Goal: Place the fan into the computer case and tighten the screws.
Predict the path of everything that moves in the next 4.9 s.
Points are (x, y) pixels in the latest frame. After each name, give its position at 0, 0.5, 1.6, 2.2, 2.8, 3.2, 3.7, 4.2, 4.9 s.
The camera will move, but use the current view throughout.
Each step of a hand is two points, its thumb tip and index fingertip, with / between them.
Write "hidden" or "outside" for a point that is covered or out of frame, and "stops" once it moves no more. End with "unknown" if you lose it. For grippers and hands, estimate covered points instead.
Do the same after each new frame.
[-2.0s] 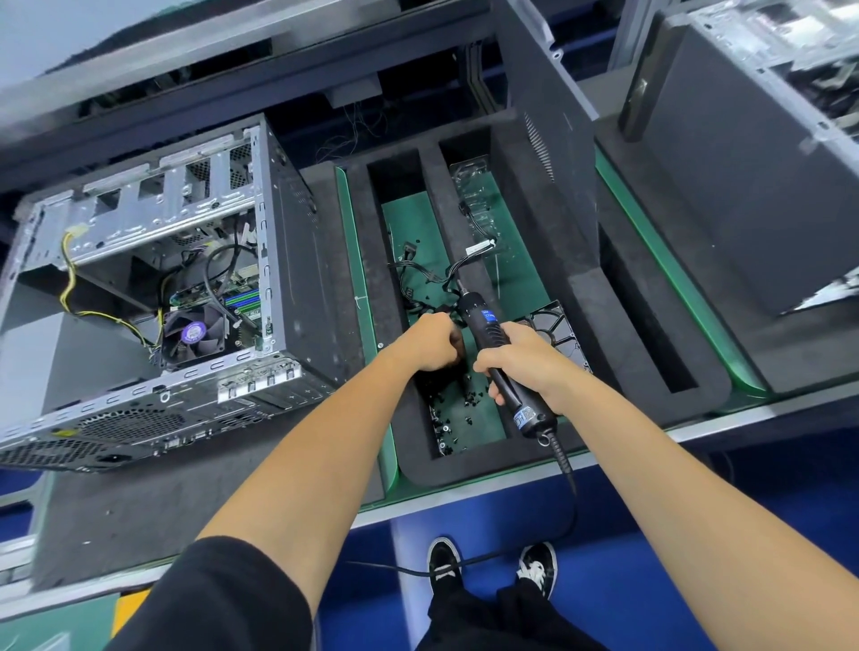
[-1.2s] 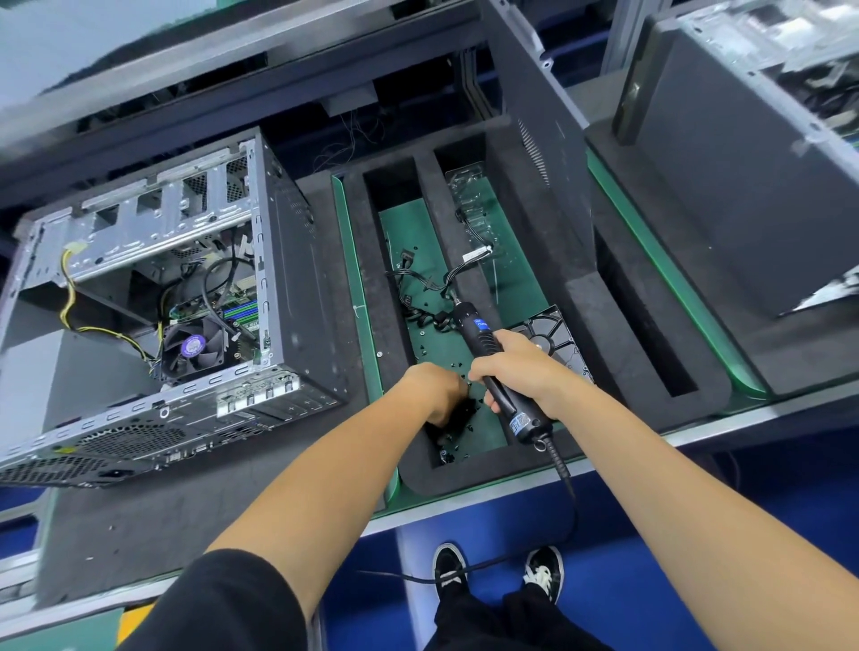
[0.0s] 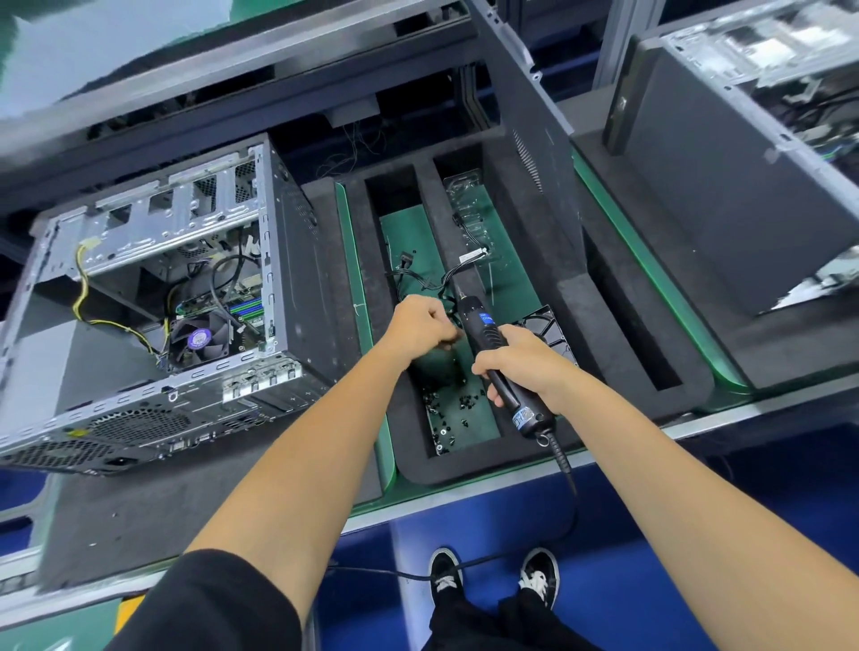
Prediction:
black electric screwdriver: (503, 365) (502, 353) (312, 457) outside (177, 631) (205, 586) (208, 576) stops
small screw: hidden (432, 249) (246, 281) hidden hidden hidden hidden hidden (178, 449)
left hand: (449, 335)/(439, 330) (426, 254)/(432, 256) (242, 253)/(259, 283) (62, 437)/(81, 470) (175, 458)/(194, 467) (194, 449)/(209, 447) (200, 436)/(211, 441) (200, 438)/(210, 443) (198, 436)/(205, 436)
right hand: (476, 367)/(482, 353) (468, 353)/(481, 319) (249, 478)/(275, 405) outside/(64, 610) outside/(163, 587) (162, 617)/(186, 554) (165, 608)/(191, 544) (163, 608)/(189, 544) (162, 600)/(186, 543)

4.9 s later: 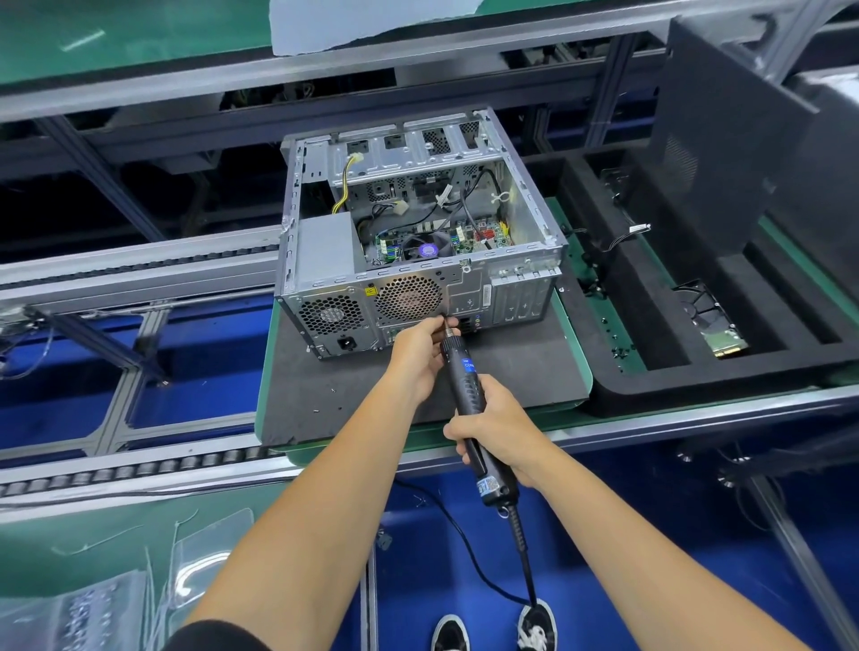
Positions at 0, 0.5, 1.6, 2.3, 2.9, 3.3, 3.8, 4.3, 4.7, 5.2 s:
black electric screwdriver: (478, 417) (474, 414) (677, 339) (673, 289) (682, 284) (700, 264) (602, 298) (465, 405) (443, 446) (422, 442)
small screw: hidden hidden hidden hidden hidden (648, 180) (537, 182) (407, 286) hidden hidden
left hand: (440, 321)/(453, 318) (439, 323)/(452, 322) (630, 268)/(640, 268) (599, 307)/(594, 313) (614, 264)/(633, 266) (640, 193)/(655, 182) (537, 170)/(544, 185) (405, 275)/(408, 285) (396, 328)/(402, 335) (384, 337)/(398, 337)
right hand: (444, 431)/(451, 394) (441, 426)/(453, 391) (652, 338)/(653, 321) (656, 290)/(652, 281) (665, 287)/(662, 273) (676, 267)/(669, 247) (570, 303)/(560, 266) (436, 418)/(433, 385) (415, 453)/(420, 427) (379, 452)/(397, 418)

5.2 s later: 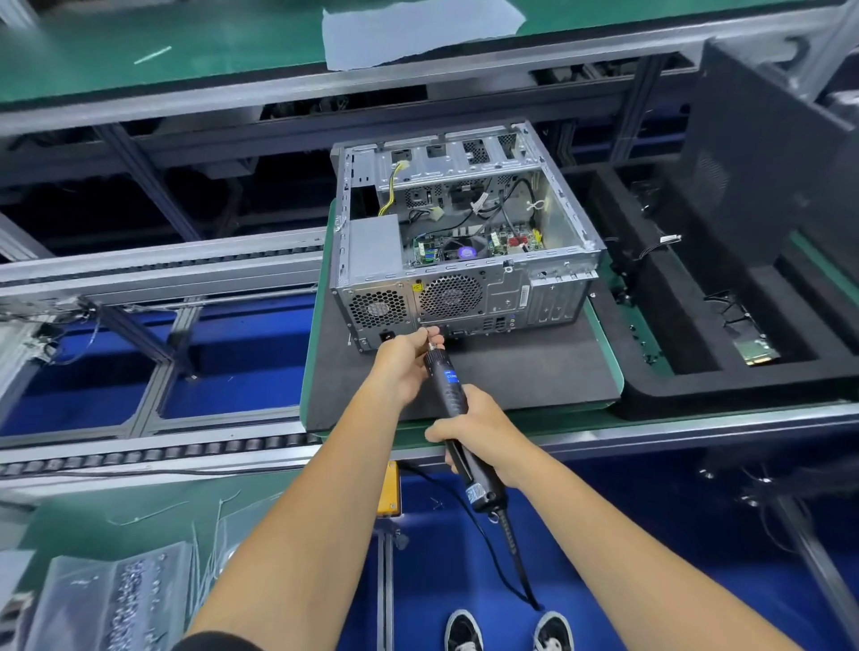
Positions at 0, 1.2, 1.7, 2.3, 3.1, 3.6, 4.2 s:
black electric screwdriver: (463, 428) (459, 419) (460, 419) (455, 418) (446, 415) (450, 414) (469, 415)
right hand: (424, 435)/(439, 406) (429, 439)/(437, 400) (430, 437)/(439, 398) (429, 430)/(437, 399) (417, 426)/(428, 394) (415, 425)/(429, 392) (431, 406)/(442, 393)

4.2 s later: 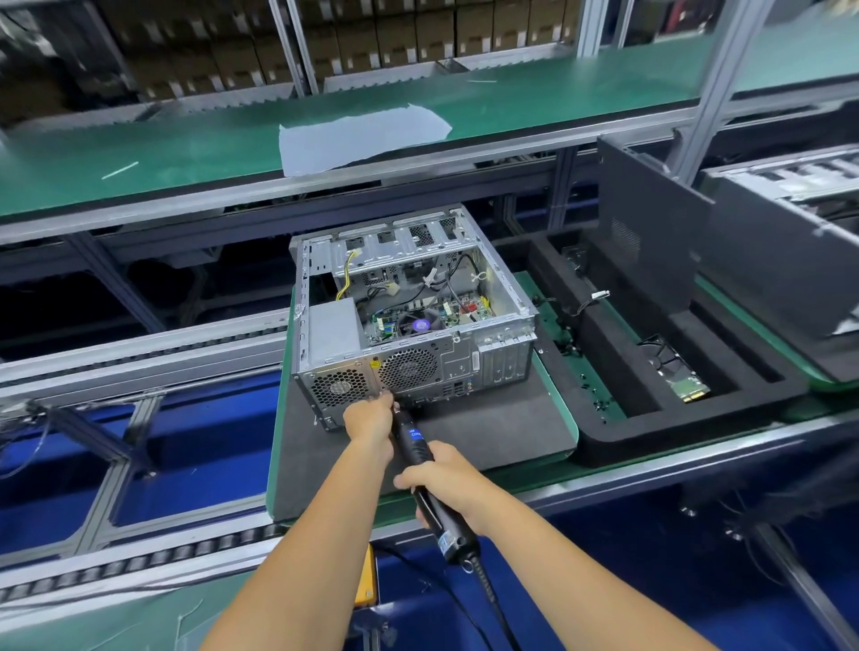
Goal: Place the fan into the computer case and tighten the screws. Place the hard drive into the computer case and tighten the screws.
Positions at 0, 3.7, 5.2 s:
black electric screwdriver: (432, 485) (653, 217) (493, 253)
hard drive with green circuit board: (675, 370) (621, 243) (446, 269)
left hand: (390, 395)/(391, 400) (593, 214)/(595, 214) (435, 243)/(440, 262)
right hand: (394, 480)/(406, 464) (626, 213)/(629, 208) (469, 259)/(473, 253)

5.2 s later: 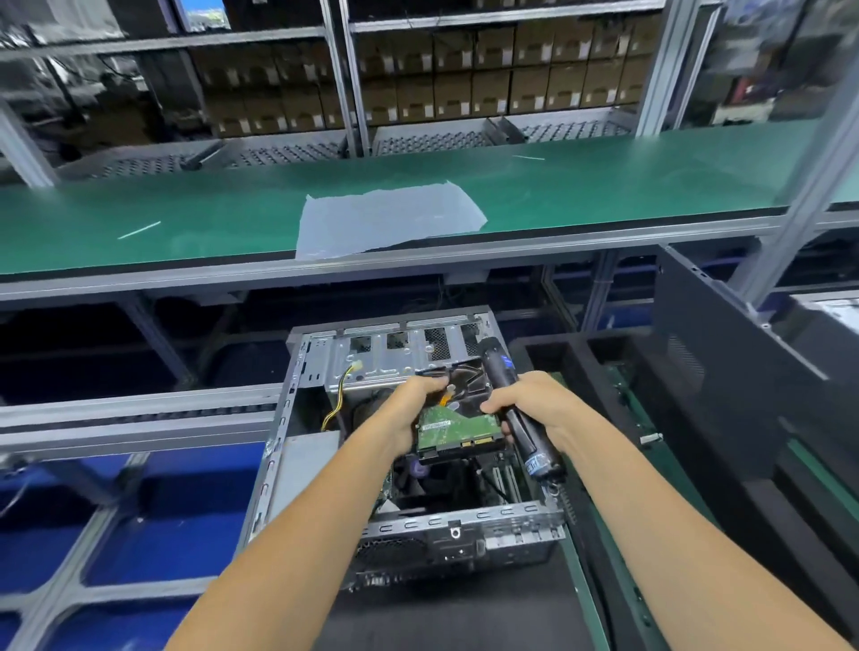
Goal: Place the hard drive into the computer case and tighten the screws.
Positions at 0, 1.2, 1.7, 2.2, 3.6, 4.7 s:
black electric screwdriver: (518, 409) (517, 380) stops
hard drive with green circuit board: (456, 421) (467, 421) (474, 412) (467, 417) (470, 408) (471, 409)
left hand: (449, 376)/(454, 394) (462, 394)/(456, 395) (464, 388)/(464, 394) (461, 385)/(451, 394) (456, 401)/(459, 396) (465, 400)/(460, 400)
right hand: (486, 414)/(493, 405) (486, 375)/(496, 373) stops

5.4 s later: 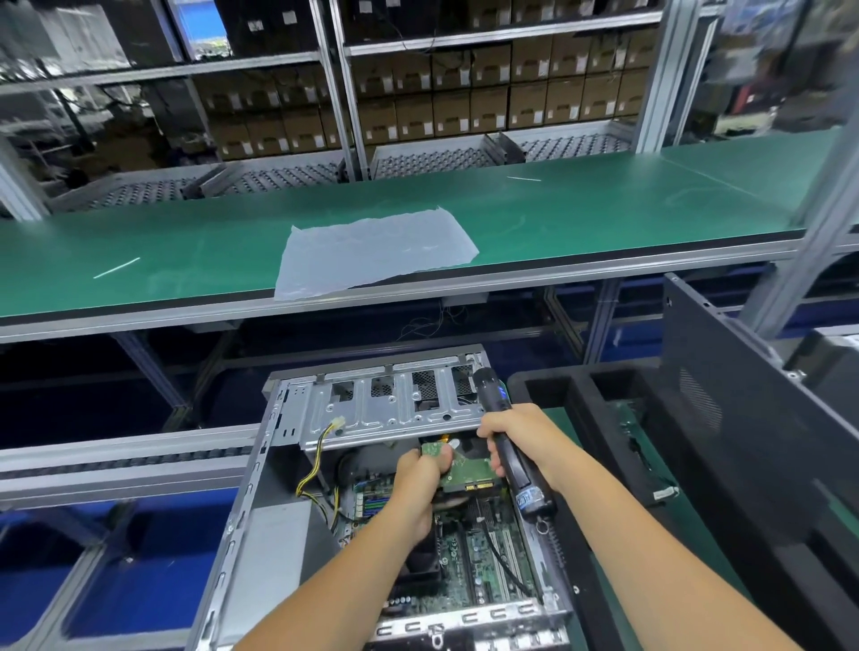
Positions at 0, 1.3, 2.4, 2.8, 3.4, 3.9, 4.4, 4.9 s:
left hand: (452, 450)/(445, 454) (441, 457)/(452, 448) (464, 435)/(458, 450) (449, 433)/(432, 454) (444, 436)/(438, 455) (431, 418)/(419, 440) (461, 432)/(440, 446) (463, 457)/(453, 464)

